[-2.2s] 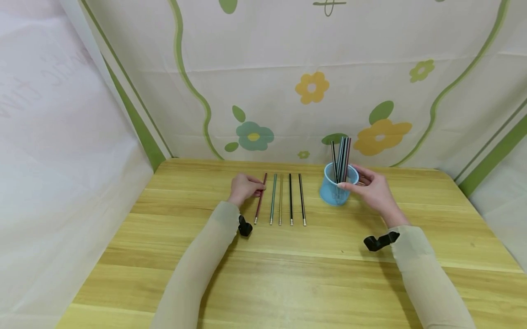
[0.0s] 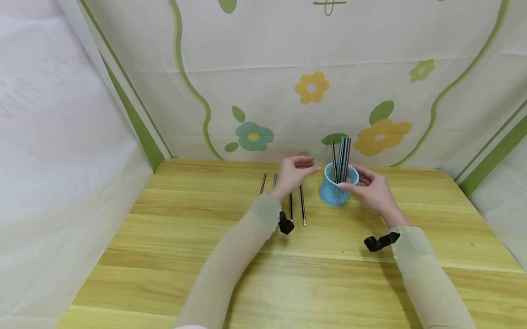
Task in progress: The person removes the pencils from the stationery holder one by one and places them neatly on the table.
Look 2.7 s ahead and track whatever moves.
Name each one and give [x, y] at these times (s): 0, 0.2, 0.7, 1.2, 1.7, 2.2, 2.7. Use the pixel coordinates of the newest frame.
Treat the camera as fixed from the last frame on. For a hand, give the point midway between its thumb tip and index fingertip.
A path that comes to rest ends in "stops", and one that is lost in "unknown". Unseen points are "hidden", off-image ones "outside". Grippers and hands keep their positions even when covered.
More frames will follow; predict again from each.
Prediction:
black pencil: [335, 168] [335, 168] [335, 168] [335, 169] [333, 166] [332, 161] [330, 151]
left hand: [319, 163] [326, 161] [335, 160] [338, 162] [336, 159] [335, 153] [333, 143]

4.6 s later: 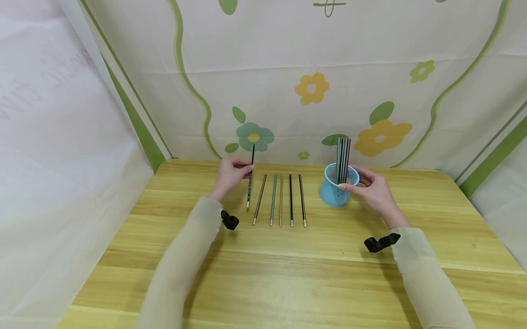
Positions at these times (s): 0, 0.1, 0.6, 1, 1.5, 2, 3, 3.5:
black pencil: [250, 176] [249, 181] [246, 195] [246, 196] [247, 197] [247, 197] [247, 198] hidden
left hand: [252, 166] [250, 169] [248, 185] [249, 187] [249, 188] [249, 188] [256, 170] [280, 168]

